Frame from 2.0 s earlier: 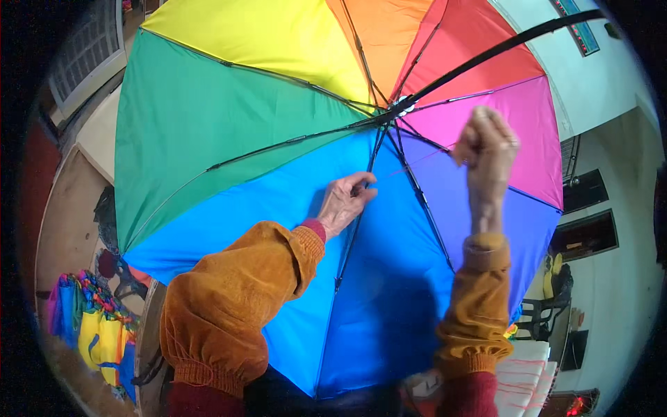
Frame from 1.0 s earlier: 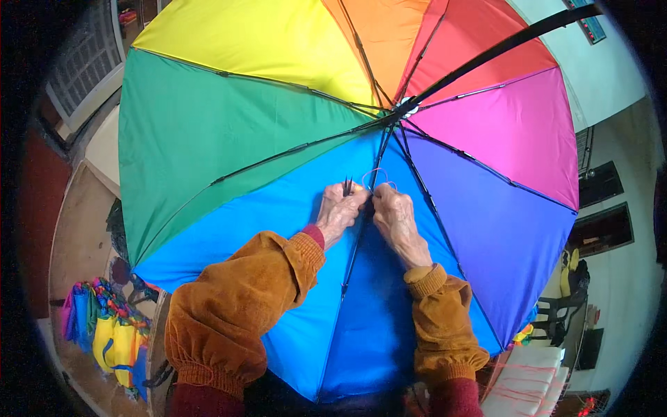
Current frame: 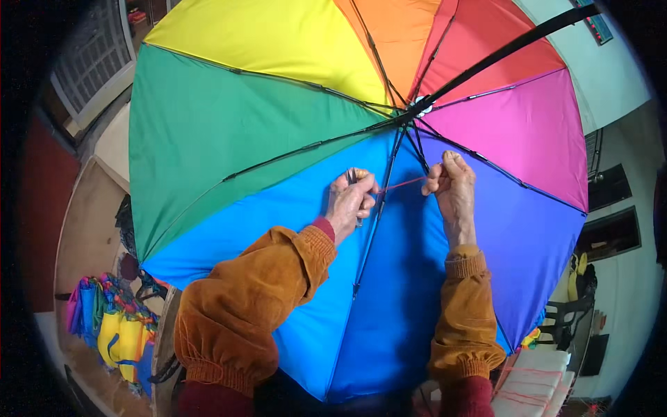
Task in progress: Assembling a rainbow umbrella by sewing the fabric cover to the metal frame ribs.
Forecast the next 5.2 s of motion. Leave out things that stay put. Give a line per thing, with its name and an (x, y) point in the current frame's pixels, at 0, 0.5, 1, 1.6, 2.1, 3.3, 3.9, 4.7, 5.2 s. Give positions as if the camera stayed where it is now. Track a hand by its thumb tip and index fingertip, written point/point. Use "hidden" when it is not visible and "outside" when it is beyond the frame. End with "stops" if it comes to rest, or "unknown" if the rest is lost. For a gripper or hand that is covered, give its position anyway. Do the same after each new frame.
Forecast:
open rainbow umbrella: (401, 127) (405, 128) (404, 127) (402, 126) (405, 126) (401, 131) (401, 126) (410, 123) (409, 114)
small black thread snips: (351, 178) (361, 184) (372, 190) (360, 181) (366, 185) (370, 192) (377, 193) (244, 149) (298, 216)
sewing needle with pink thread: (421, 178) (435, 182) (483, 163) (388, 194) (392, 191) (402, 131) (373, 123) (362, 223) (416, 197)
left hand: (373, 176)/(369, 183) (380, 193)/(375, 198) (390, 192)/(384, 196) (380, 189)/(372, 197) (384, 194)/(377, 199) (380, 195)/(373, 194) (376, 199)/(373, 193) (251, 158)/(247, 149) (311, 202)/(296, 197)
right hand: (451, 152)/(444, 162) (457, 158)/(455, 170) (516, 135)/(511, 141) (394, 206)/(396, 209) (393, 205)/(390, 204) (420, 76)/(407, 92) (370, 99)/(358, 108) (374, 234)/(372, 233) (427, 208)/(430, 209)

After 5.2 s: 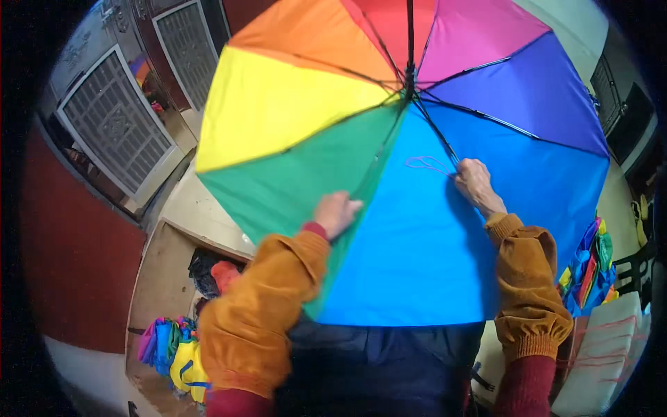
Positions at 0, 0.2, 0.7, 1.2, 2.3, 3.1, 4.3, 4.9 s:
small black thread snips: (349, 215) (372, 232) (386, 229) (379, 224) (374, 226) (370, 228) (375, 232) (378, 226)
sewing needle with pink thread: (445, 170) (452, 186) (465, 180) (440, 215) (409, 224) (404, 223) (404, 228) (402, 230)
left hand: (358, 202)/(344, 203) (388, 224)/(377, 231) (401, 233)/(397, 238) (396, 228)/(396, 234) (395, 225)/(390, 230) (388, 223)/(384, 228) (392, 228)/(389, 232) (397, 228)/(397, 233)
right hand: (458, 176)/(461, 177) (472, 189)/(474, 189) (476, 183)/(477, 187) (440, 220)/(441, 223) (404, 231)/(403, 233) (402, 221)/(408, 238) (407, 222)/(415, 237) (408, 232)/(411, 235)

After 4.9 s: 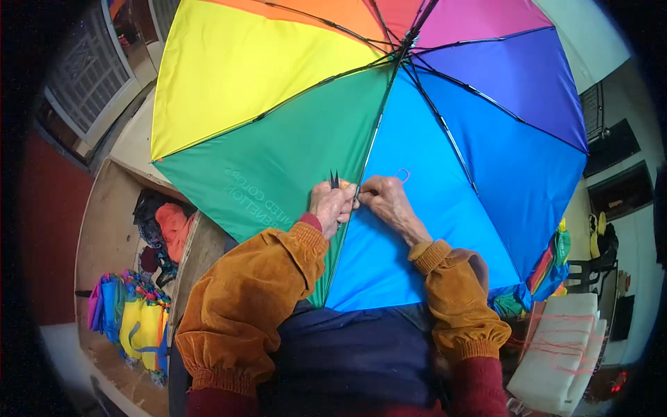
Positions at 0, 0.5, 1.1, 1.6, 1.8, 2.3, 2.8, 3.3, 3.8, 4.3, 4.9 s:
sewing needle with pink thread: (361, 191) (375, 194) (448, 171) (363, 200) (361, 201) (361, 188) (361, 186) (360, 189) (359, 191) (386, 180) (390, 185)
left hand: (355, 187)/(354, 193) (355, 189)/(353, 192) (356, 195)/(352, 198) (346, 187)/(344, 192) (346, 186)/(343, 190) (354, 184)/(352, 188) (344, 180)/(341, 185) (350, 184)/(347, 189) (354, 184)/(351, 191) (361, 197)/(356, 196) (359, 199)/(353, 197)
right hand: (366, 194)/(369, 197) (385, 200)/(384, 200) (466, 162)/(462, 163) (374, 206)/(376, 207) (371, 208)/(374, 209) (365, 187)/(364, 187) (365, 179)/(369, 195) (366, 180)/(367, 197) (366, 195)/(367, 193) (396, 171)/(394, 179) (414, 164)/(415, 174)

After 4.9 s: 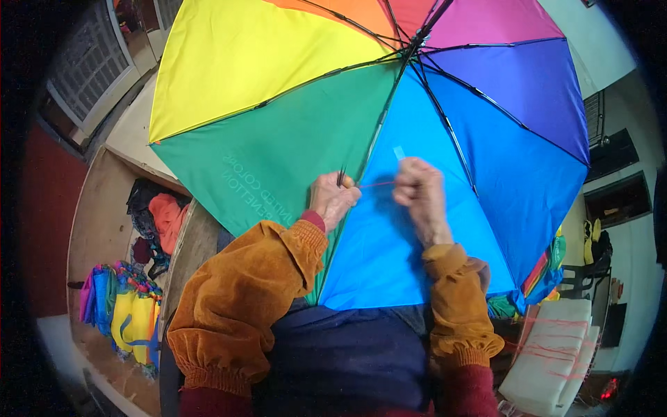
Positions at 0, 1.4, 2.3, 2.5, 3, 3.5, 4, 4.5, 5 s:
small black thread snips: (341, 179) (338, 181) (339, 180) (338, 179) (331, 178) (326, 175) (332, 176) (334, 180) (362, 184)
sewing needle with pink thread: (390, 181) (445, 169) (457, 167) (455, 169) (382, 186) (369, 187) (365, 182) (387, 161) (420, 131)
left hand: (357, 194)/(351, 192) (359, 194)/(353, 193) (359, 195)/(352, 192) (359, 195)/(351, 193) (349, 186)/(347, 191) (346, 183)/(345, 187) (352, 178)/(349, 183) (354, 178)/(348, 182) (367, 190)/(362, 186)
right hand: (415, 160)/(416, 171) (474, 149)/(469, 152) (479, 151)/(472, 156) (478, 148)/(474, 153) (396, 181)/(397, 181) (367, 204)/(369, 200) (362, 191)/(363, 189) (380, 156)/(384, 157) (441, 100)/(436, 109)

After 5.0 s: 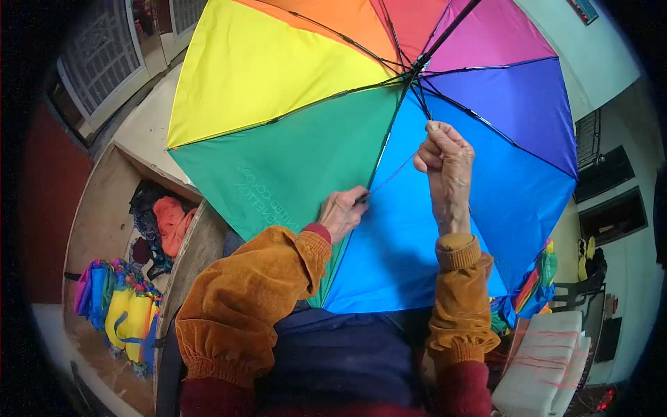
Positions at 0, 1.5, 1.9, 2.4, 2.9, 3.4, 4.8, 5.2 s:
small black thread snips: (361, 199) (330, 181) (339, 193) (352, 197) (350, 193) (335, 178) (344, 193) (352, 193)
sewing needle with pink thread: (417, 151) (372, 183) (395, 184) (389, 186) (427, 151) (360, 183) (391, 173) (410, 154)
left hand: (365, 205)/(360, 201) (347, 181)/(345, 186) (347, 194)/(342, 199) (354, 197)/(348, 196) (360, 195)/(355, 193) (352, 182)/(349, 185) (356, 197)/(354, 197) (363, 197)/(359, 194)
right hand: (437, 123)/(432, 131) (394, 164)/(390, 172) (413, 161)/(413, 171) (400, 160)/(398, 169) (443, 130)/(438, 138) (361, 197)/(361, 197) (414, 142)/(411, 152) (433, 118)/(426, 129)

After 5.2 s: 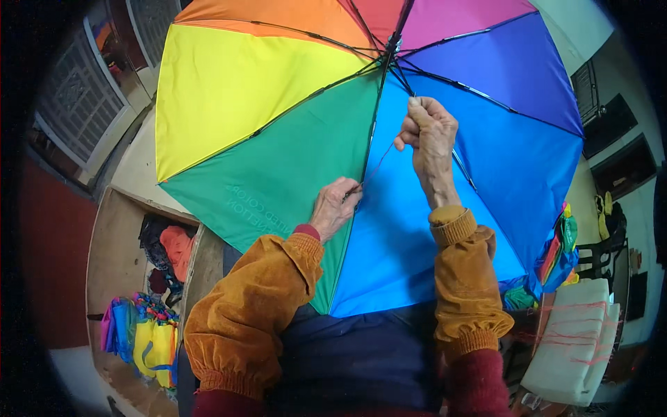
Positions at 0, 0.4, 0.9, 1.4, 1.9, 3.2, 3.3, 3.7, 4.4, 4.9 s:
small black thread snips: (349, 192) (337, 184) (343, 190) (348, 195) (347, 195) (335, 174) (339, 173) (352, 182) (367, 208) (341, 119)
sewing needle with pink thread: (396, 142) (383, 141) (381, 128) (371, 132) (371, 135) (429, 150) (430, 151) (438, 152) (448, 157) (492, 151)
left hand: (360, 194)/(357, 191) (357, 184)/(353, 186) (349, 191)/(345, 185) (350, 200)/(346, 192) (349, 198)/(347, 192) (361, 182)/(356, 185) (364, 182)/(359, 187) (376, 194)/(367, 197) (387, 226)/(373, 226) (360, 125)/(354, 134)
right hand: (413, 99)/(409, 112) (398, 96)/(396, 108) (396, 90)/(393, 104) (376, 90)/(377, 106) (376, 88)/(378, 103) (460, 127)/(457, 131) (464, 128)/(460, 132) (468, 132)/(459, 136) (481, 134)/(473, 134) (502, 139)/(497, 139)

